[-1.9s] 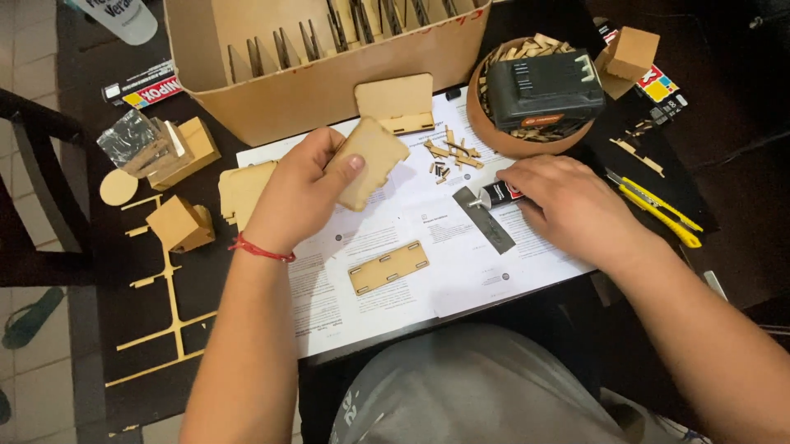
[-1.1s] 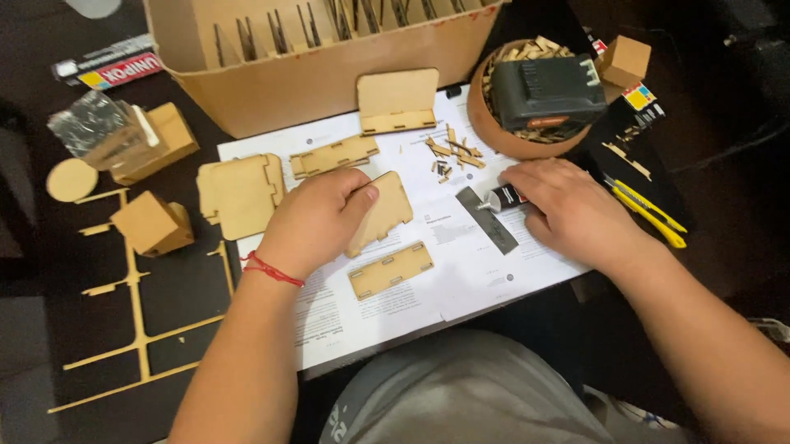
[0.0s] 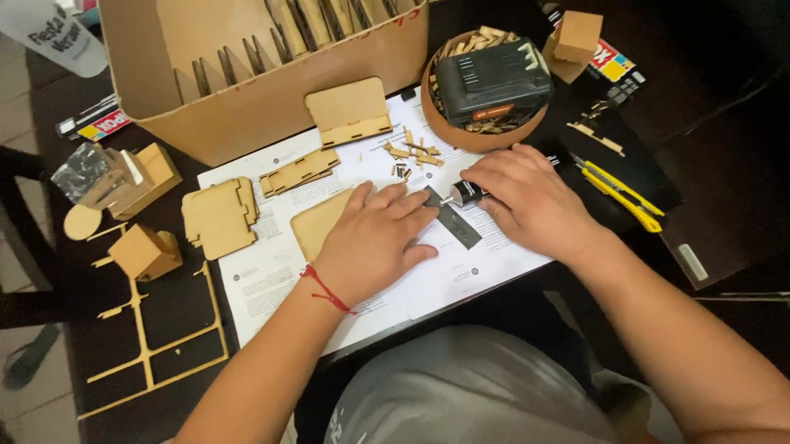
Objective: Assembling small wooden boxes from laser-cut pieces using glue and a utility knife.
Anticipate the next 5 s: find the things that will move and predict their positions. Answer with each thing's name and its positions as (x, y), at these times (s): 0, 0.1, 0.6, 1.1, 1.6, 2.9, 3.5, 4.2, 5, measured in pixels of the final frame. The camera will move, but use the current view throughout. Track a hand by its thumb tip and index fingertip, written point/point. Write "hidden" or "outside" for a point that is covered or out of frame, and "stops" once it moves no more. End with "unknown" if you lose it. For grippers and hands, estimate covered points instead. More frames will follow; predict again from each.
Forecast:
small wooden box: (144, 253) (144, 253) (144, 253) (144, 253) (143, 279) (145, 245) (139, 240) stops
Unipox glue tube: (481, 187) (467, 193) (490, 181) stops
left hand: (433, 249)/(431, 215) (428, 252)/(418, 222) (219, 356)/(225, 360) (122, 439)/(122, 440) outside/(127, 441) (126, 432)/(131, 427) outside (234, 393)/(235, 417) (449, 349)/(453, 347)

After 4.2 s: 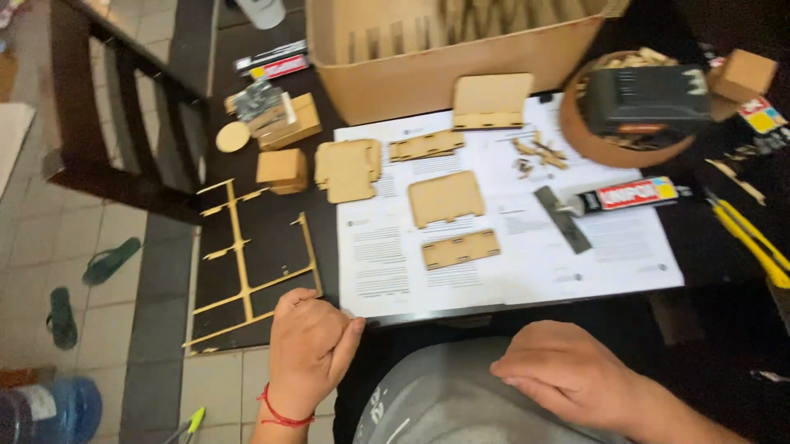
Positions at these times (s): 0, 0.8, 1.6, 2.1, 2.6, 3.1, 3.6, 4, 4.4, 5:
thin notched wooden strip: (737, 183) (737, 183) (732, 180) (699, 225) (598, 232) (627, 249) (598, 232) (582, 223) (566, 220) (573, 222)
Unipox glue tube: (627, 195) (627, 195) (627, 195) (627, 195) (627, 195) (627, 195) (627, 195) (627, 195) (627, 195) (601, 204)
left hand: (357, 317)/(346, 340) (570, 337)/(572, 337) (568, 324)/(536, 321) (596, 311)/(579, 308) (576, 273)/(558, 255) (535, 242)/(539, 233) (539, 222)/(553, 197) (536, 223)/(545, 201) (534, 224)/(543, 201) (540, 223)/(548, 209)
right hand: (511, 380)/(496, 369) (675, 335)/(642, 332) (767, 196)/(759, 199) (731, 232)/(720, 233) (627, 245)/(627, 242) (662, 261)/(663, 261) (625, 243)/(624, 243) (610, 235)/(609, 233) (592, 236)/(594, 235) (611, 213)/(600, 187)

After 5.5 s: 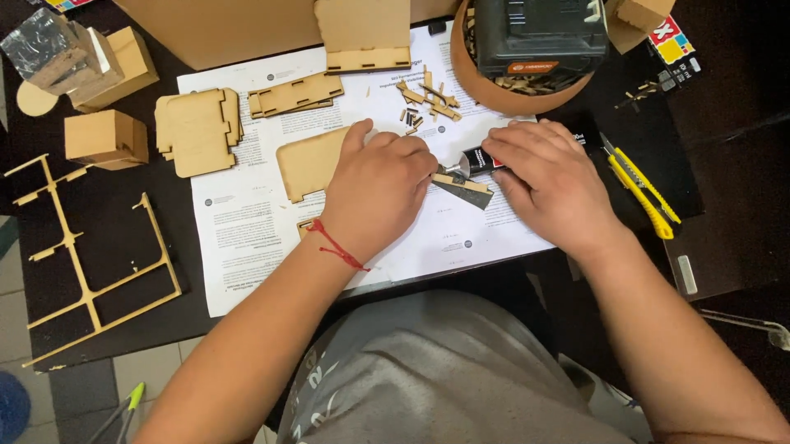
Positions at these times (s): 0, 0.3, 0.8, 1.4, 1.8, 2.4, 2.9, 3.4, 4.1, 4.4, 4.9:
Unipox glue tube: (496, 155) (500, 156) (503, 158) (527, 147) (527, 147) (527, 147) (527, 147) (500, 153) (490, 154) stops
left hand: (423, 179)/(431, 170) (418, 176)/(426, 167) (417, 174)/(424, 160) (415, 179)/(423, 171) (412, 191)/(427, 176) (413, 189)/(428, 172) (408, 188)/(424, 175) stops
right hand: (493, 171)/(482, 146) (493, 170)/(485, 145) (493, 177)/(489, 149) (475, 218)/(471, 194) (474, 222)/(470, 195) (470, 227)/(470, 193) (472, 229)/(472, 195) (504, 170)/(492, 145) (503, 171)/(483, 150) stops

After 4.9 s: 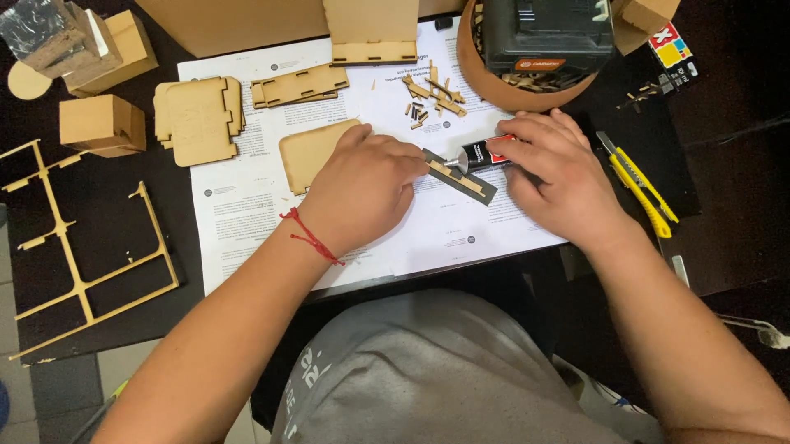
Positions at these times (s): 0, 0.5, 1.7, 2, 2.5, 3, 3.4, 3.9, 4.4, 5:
yellow utility knife: (641, 189) (641, 189) (633, 172) (631, 173) (715, 159) (499, 134) (509, 85) (515, 65) (476, 88) (575, 75)
Unipox glue tube: (500, 150) (502, 148) (463, 155) stops
left hand: (409, 185)/(425, 172) (409, 181)/(423, 178) (332, 182)/(370, 156) (380, 152)/(408, 135) (406, 125)/(428, 124) (437, 142)/(431, 110) (403, 164)/(393, 119) (198, 245)/(202, 248) (374, 195)/(357, 198) (432, 141)/(434, 148)
right hand: (509, 170)/(490, 148) (510, 164)/(493, 146) (647, 191)/(661, 167) (646, 193)/(664, 168) (695, 178)/(713, 161) (435, 158)/(443, 126) (450, 103)/(456, 108) (465, 89)/(470, 94) (441, 105)/(442, 108) (500, 85)/(502, 47)

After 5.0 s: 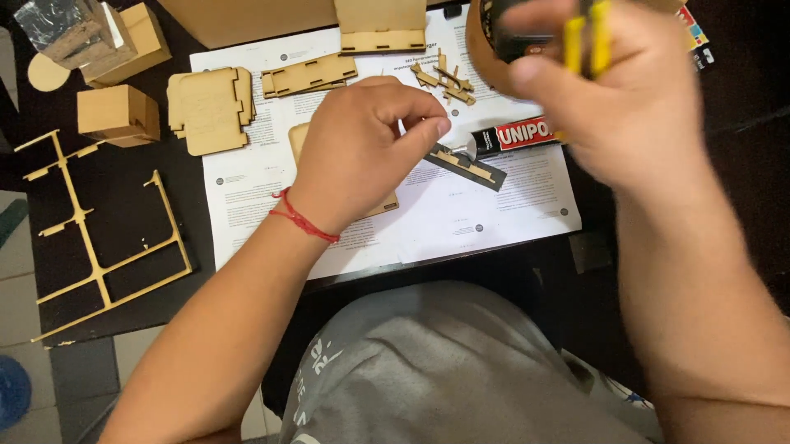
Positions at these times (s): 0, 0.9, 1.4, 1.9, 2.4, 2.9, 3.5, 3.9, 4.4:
yellow utility knife: (585, 43) (599, 178) (613, 178) stops
notched wooden stick: hidden hidden (442, 79) (442, 79) (447, 85) (439, 67) (453, 83) (468, 71) (483, 61)
left hand: (440, 125)/(442, 133) (414, 121)/(414, 131) (411, 121)/(416, 125) (405, 120)/(411, 125) (401, 118)/(407, 121) (396, 119)/(402, 124) (406, 120)/(411, 122) (410, 119)/(411, 118) (453, 84)/(457, 84)
right hand: (510, 66)/(512, 28) (593, 178)/(593, 144) (483, 99)/(474, 100) (462, 60)/(479, 80) (473, 94)/(487, 102) (478, 86)/(487, 93) (482, 97)/(463, 93) (499, 77)/(471, 67) (519, 73)/(493, 57)

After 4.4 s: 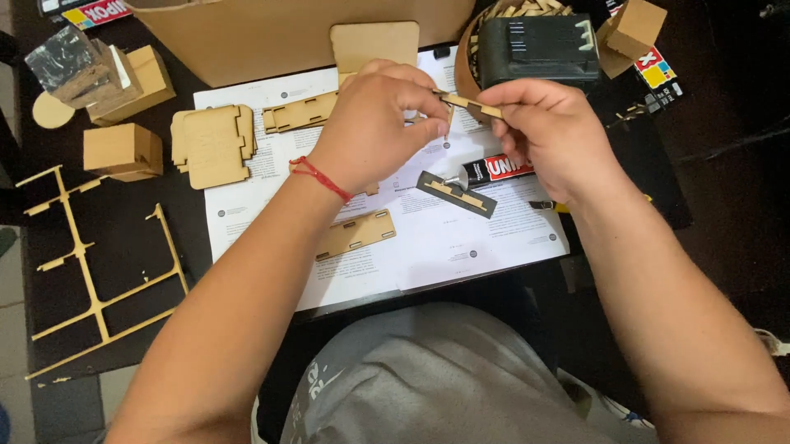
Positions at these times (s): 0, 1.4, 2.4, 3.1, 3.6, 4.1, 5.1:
rounded wooden panel with tabs: hidden (340, 173) (340, 173) (340, 173) (340, 173) (340, 173) (346, 204)
notched wooden stick: (473, 106) (484, 209) (491, 280) (422, 362) (433, 341) (453, 283) (427, 199)
left hand: (445, 123)/(449, 124) (408, 170)/(410, 169) (247, 331)/(229, 342) (237, 427)/(239, 387) (308, 351)/(298, 325) (297, 256)/(295, 268) (323, 205)/(326, 192)
right hand: (506, 113)/(482, 99) (510, 241)/(496, 234) (536, 310)/(518, 315) (471, 367)/(487, 356) (477, 344)/(510, 347) (485, 295)/(502, 300) (447, 240)/(444, 226)

